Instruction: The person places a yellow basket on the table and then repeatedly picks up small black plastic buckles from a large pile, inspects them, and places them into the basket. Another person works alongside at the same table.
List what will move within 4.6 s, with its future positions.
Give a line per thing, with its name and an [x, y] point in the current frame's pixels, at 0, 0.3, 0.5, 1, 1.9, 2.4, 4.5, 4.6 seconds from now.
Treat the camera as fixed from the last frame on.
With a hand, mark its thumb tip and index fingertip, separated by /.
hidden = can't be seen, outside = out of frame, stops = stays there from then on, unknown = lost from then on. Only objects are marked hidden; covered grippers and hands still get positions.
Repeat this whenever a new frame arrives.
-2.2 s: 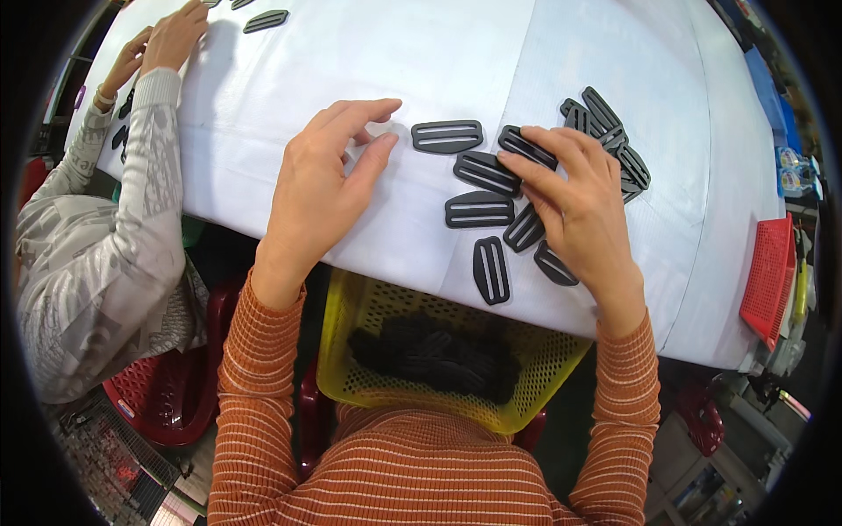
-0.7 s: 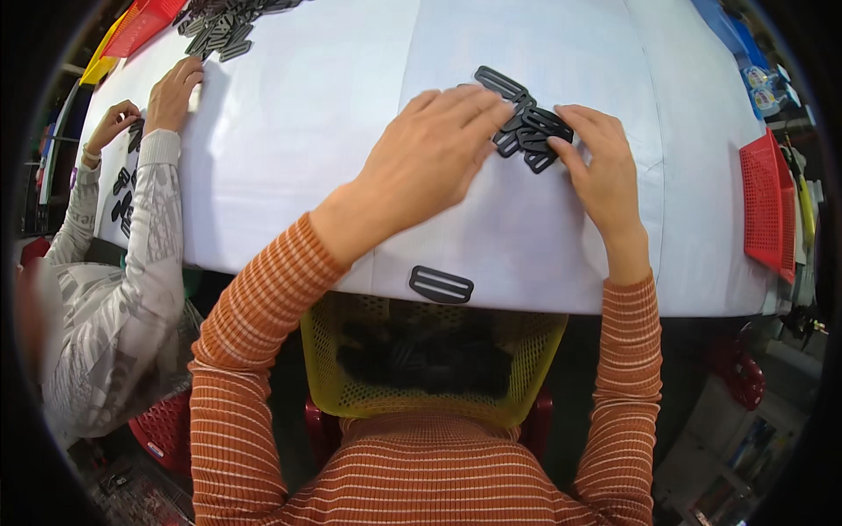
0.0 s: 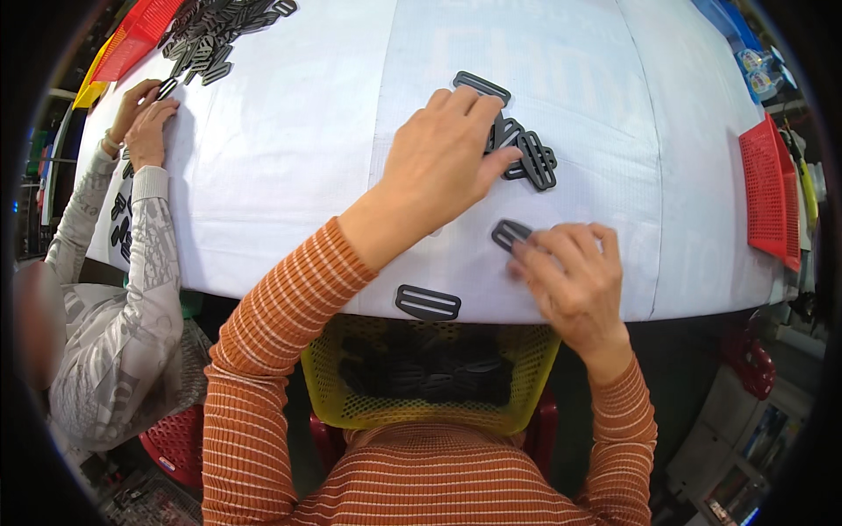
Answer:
black plastic buckle: hidden hidden [490, 131] [431, 199] [436, 207] [436, 207] hidden hidden
black plastic buckle: [535, 159] [538, 155] [566, 158] [560, 189] [560, 189] [538, 185] hidden hidden
left hand: [502, 145]/[497, 109] [485, 146]/[488, 122] [466, 140]/[477, 118] [422, 173]/[433, 157] [356, 206]/[363, 133] unknown
right hand: [521, 261]/[525, 245] [533, 181]/[549, 152] [576, 179]/[585, 159] [535, 143]/[536, 124] [561, 141]/[556, 109] [501, 200]/[515, 121] [286, 5]/[285, 9] [298, 7]/[295, 13]

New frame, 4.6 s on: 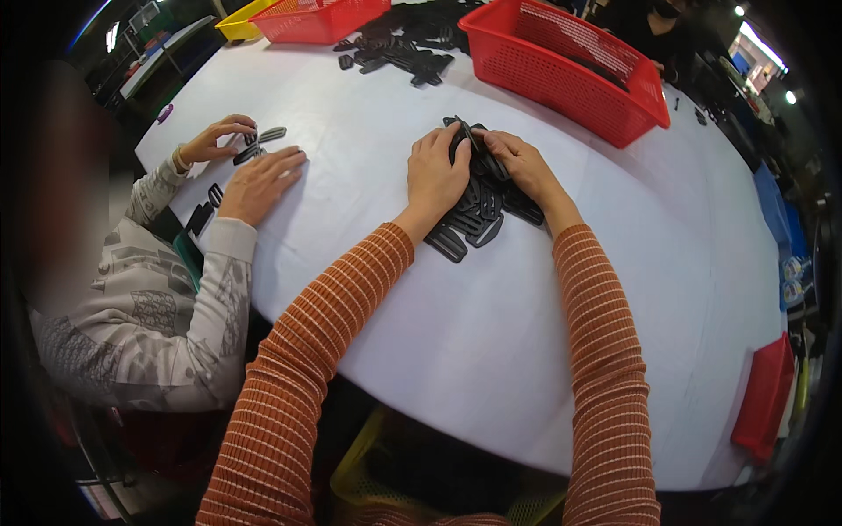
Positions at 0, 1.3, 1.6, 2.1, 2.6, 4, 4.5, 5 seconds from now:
bunch of black plastic buckles: [476, 195] [619, 330] stops
black plastic buckle: hidden [533, 456] [533, 456] [533, 456] [533, 456] [533, 456] [537, 452] [556, 440]
black plastic buckle: hidden [518, 358] [517, 365] [493, 405] [496, 391] [496, 391] [509, 392] [522, 388]
black plastic buckle: hidden [579, 395] [566, 384] [531, 394] [541, 385] [541, 385] [550, 391] [554, 388]
black plastic buckle: hidden [561, 405] [561, 405] [561, 405] [561, 405] [561, 405] [520, 424] [535, 415]
black plastic buckle: hidden [518, 339] [518, 339] [518, 339] [531, 322] [501, 353] [526, 345] hidden
left hand: [466, 139]/[456, 122] [492, 411]/[514, 392] [492, 404]/[514, 387] [478, 421]/[493, 411] [530, 335]/[528, 305] [448, 332]/[479, 305] [529, 414]/[564, 373] [550, 369]/[573, 366]
right hand: [485, 134]/[475, 130] [568, 438]/[574, 422] [574, 399]/[578, 383] [558, 396]/[558, 383] [577, 434]/[579, 416] [551, 455]/[552, 428] [521, 473]/[551, 437] [565, 417]/[578, 399]

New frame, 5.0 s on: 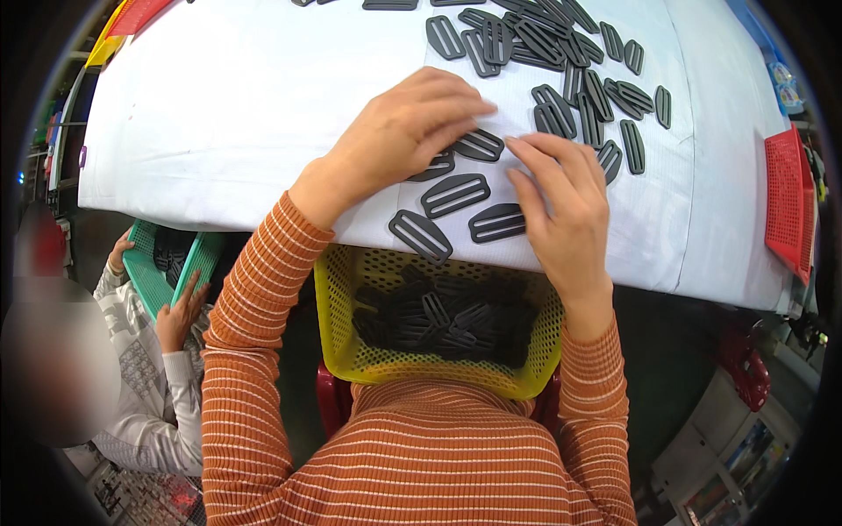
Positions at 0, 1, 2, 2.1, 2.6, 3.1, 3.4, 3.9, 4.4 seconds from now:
black plastic buckle: [606, 162] [606, 162] [579, 180] [572, 190] [564, 200] [582, 204] [571, 206] stops
black plastic buckle: hidden [557, 109] [562, 123] [554, 128] [520, 164] [489, 176] stops
black plastic buckle: hidden [591, 120] [591, 120] [591, 120] [580, 130] [547, 142] [547, 142] [551, 146] [530, 137]
black plastic buckle: hidden [598, 94] [598, 94] [598, 94] [598, 94] [598, 94] [598, 94] [596, 150] [589, 163]
left hand: [456, 121]/[487, 103] [445, 137]/[466, 103] [508, 115]/[552, 101] [508, 127]/[543, 109] [468, 173]/[485, 156] [428, 142]/[445, 117] [486, 143]/[517, 119] [526, 142]/[533, 126] [451, 81]/[465, 72]
right hand: [515, 178]/[516, 147] [565, 220]/[542, 177] [583, 207]/[595, 180] [592, 198]/[602, 178] [569, 159]/[584, 143] [575, 219]/[587, 195] [596, 143]/[608, 126] [607, 174]/[612, 164] [639, 160]/[650, 143]

